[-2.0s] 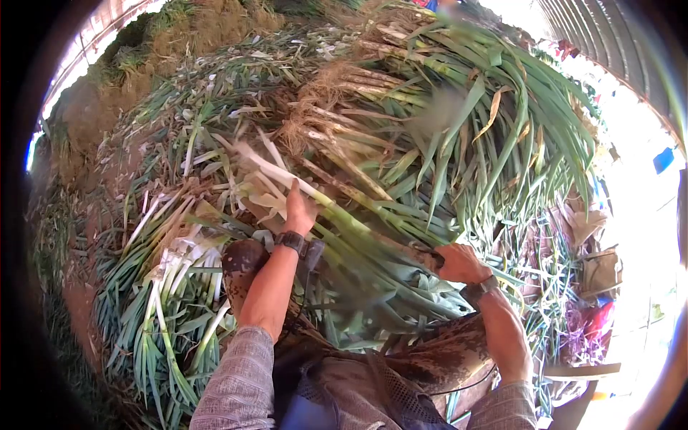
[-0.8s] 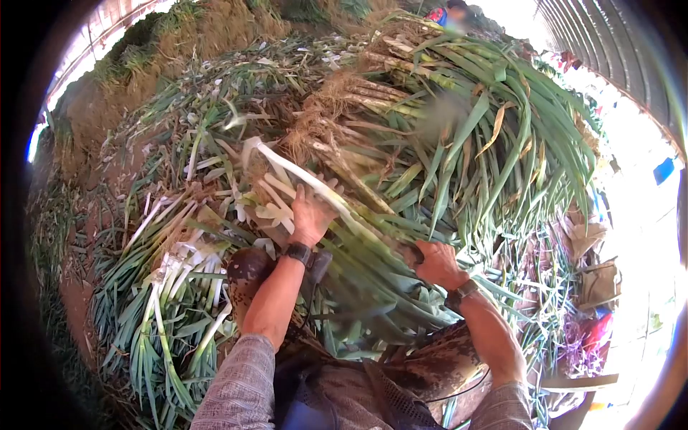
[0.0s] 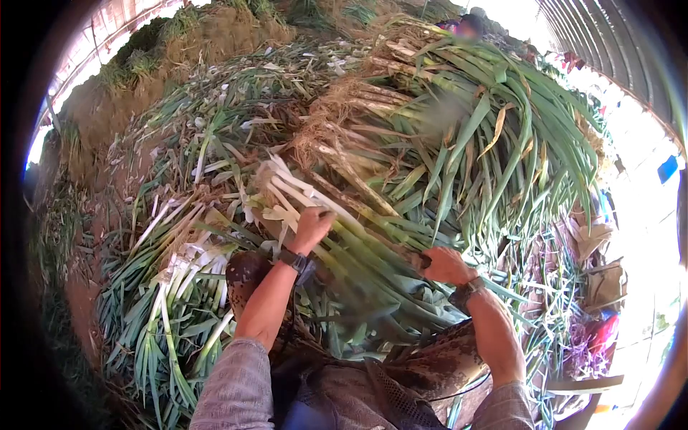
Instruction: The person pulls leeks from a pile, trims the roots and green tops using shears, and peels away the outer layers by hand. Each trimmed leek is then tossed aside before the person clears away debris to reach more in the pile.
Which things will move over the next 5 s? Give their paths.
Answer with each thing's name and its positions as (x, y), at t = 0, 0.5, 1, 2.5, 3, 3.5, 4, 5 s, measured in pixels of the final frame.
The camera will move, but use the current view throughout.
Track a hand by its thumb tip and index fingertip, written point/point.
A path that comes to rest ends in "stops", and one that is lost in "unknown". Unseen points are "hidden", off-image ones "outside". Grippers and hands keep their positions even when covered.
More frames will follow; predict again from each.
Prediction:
long-bladed cutting tool with black handle: (400, 252) (410, 248) (415, 245) (409, 245) (416, 242) (385, 222) (410, 231) (427, 262)
left hand: (332, 208)/(331, 209) (358, 240)/(358, 234) (362, 209)/(359, 204) (348, 192)/(356, 199) (367, 201)/(371, 194) (371, 208)/(380, 204) (340, 185)/(356, 186) (338, 194)/(341, 197)
right hand: (419, 264)/(426, 257) (425, 255)/(437, 258) (431, 259)/(439, 258) (417, 249)/(426, 250) (428, 252)/(430, 247) (401, 232)/(407, 228) (420, 247)/(424, 243) (445, 278)/(456, 274)

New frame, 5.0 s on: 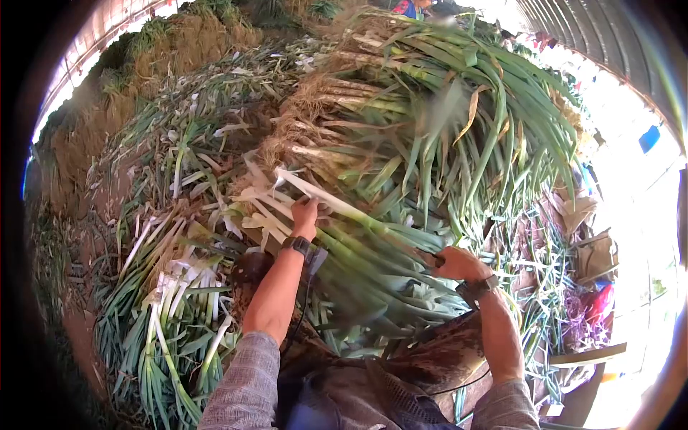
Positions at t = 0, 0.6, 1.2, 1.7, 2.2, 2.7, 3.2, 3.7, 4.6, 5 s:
long-bladed cutting tool with black handle: (413, 253) (412, 245) (414, 257) (417, 254) (383, 222) (359, 216) (355, 214) (393, 228) (421, 252) (427, 258)
left hand: (316, 193)/(319, 196) (327, 192)/(330, 191) (339, 184)/(341, 184) (320, 177)/(325, 177) (350, 208)/(356, 203) (341, 213)/(347, 206) (337, 213)/(344, 208) (322, 201)/(327, 200) (369, 232)/(364, 229) (354, 214)/(351, 210)
right hand: (432, 266)/(443, 262) (427, 265)/(436, 258) (430, 267)/(436, 265) (436, 273)/(441, 263) (402, 235)/(406, 226) (381, 224)/(390, 221) (378, 226)/(386, 221) (417, 240)/(423, 237) (446, 267)/(450, 261) (448, 269)/(458, 269)

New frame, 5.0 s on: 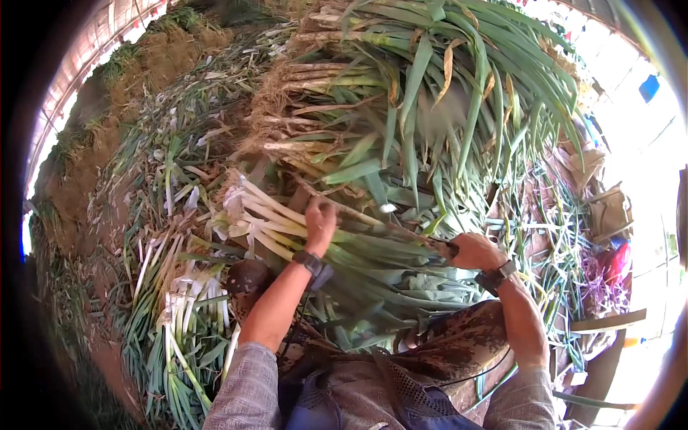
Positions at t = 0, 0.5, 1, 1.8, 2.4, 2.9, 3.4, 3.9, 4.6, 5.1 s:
long-bladed cutting tool with black handle: (421, 241) (432, 245) (418, 229) (374, 202) (382, 242) (382, 241) (372, 222) (383, 232) (389, 221) (395, 219)
thin leek: (360, 216) (366, 215) (361, 202) (344, 208) (343, 210) (343, 210) hidden hidden hidden hidden
bunch of peeled leeks: (349, 249) (349, 249) (349, 249) (349, 249) (326, 237) (330, 239) (328, 228) (338, 229) (343, 218) (343, 215)
left hand: (337, 203)/(334, 200) (336, 184)/(335, 187) (311, 166)/(333, 161) (316, 177)/(334, 179) (272, 229)/(267, 224) (274, 223)/(275, 221) (283, 197)/(289, 195) (298, 196)/(307, 194) (300, 185)/(314, 182) (301, 190)/(316, 184)
right hand: (446, 252)/(458, 249) (453, 259)/(461, 255) (433, 235)/(441, 231) (400, 212)/(395, 200) (400, 244)/(414, 243) (399, 244)/(412, 243) (396, 231)/(404, 229) (405, 243)/(414, 234) (414, 237)/(416, 229) (417, 236)/(420, 228)

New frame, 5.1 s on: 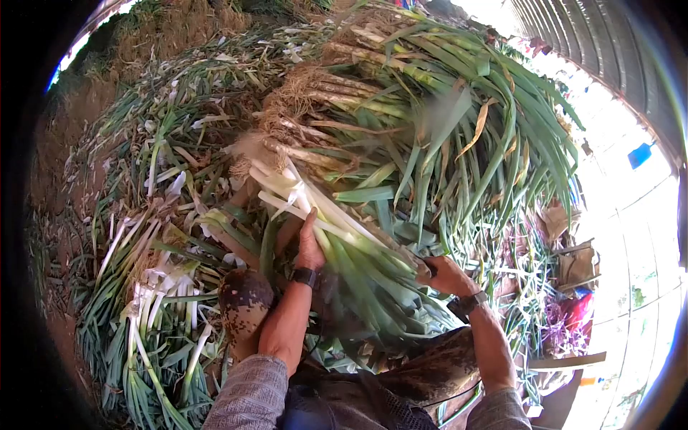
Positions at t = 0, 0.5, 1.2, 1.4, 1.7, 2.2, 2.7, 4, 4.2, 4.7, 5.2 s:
long-bladed cutting tool with black handle: (400, 253) (415, 249) (434, 235) (424, 235) (411, 240) (408, 237) (379, 230) (399, 221) (399, 224) (413, 221) (426, 227)
bunch of peeled leeks: (344, 239) (328, 216) (219, 170) (85, 151) (41, 191) (119, 232) stops
bunch of unpeeled leeks with muddy roots: hidden hidden hidden hidden hidden (321, 180) (321, 180) (328, 175) (333, 176) (326, 199) (348, 203)
left hand: (313, 207)/(325, 203) (324, 224)/(333, 214) (107, 160)/(124, 141) unknown
right hand: (420, 272)/(421, 264) (422, 283)/(420, 275) (431, 264)/(437, 270) (427, 264)/(432, 267) (420, 266)/(423, 258) (421, 265)/(425, 262) (390, 251)/(395, 228) (415, 256)/(416, 238) (416, 255)/(415, 239) (429, 256)/(429, 242) (444, 264)/(443, 248)

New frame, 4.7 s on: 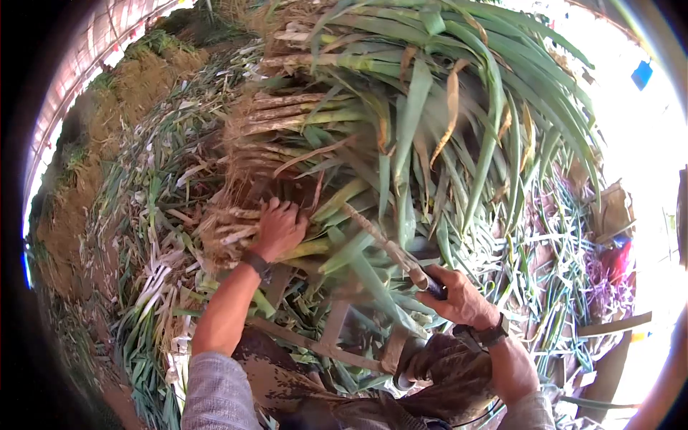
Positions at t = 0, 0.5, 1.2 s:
long-bladed cutting tool with black handle: (396, 254) (409, 263) (445, 252)
bunch of unpeeled leeks with muddy roots: (301, 243) (325, 241) (328, 299)
left hand: (305, 213)/(295, 207) (361, 196)/(363, 193) (356, 292)/(361, 265)
right hand: (421, 294)/(421, 274) (439, 302)/(437, 282) (458, 299)/(456, 281)

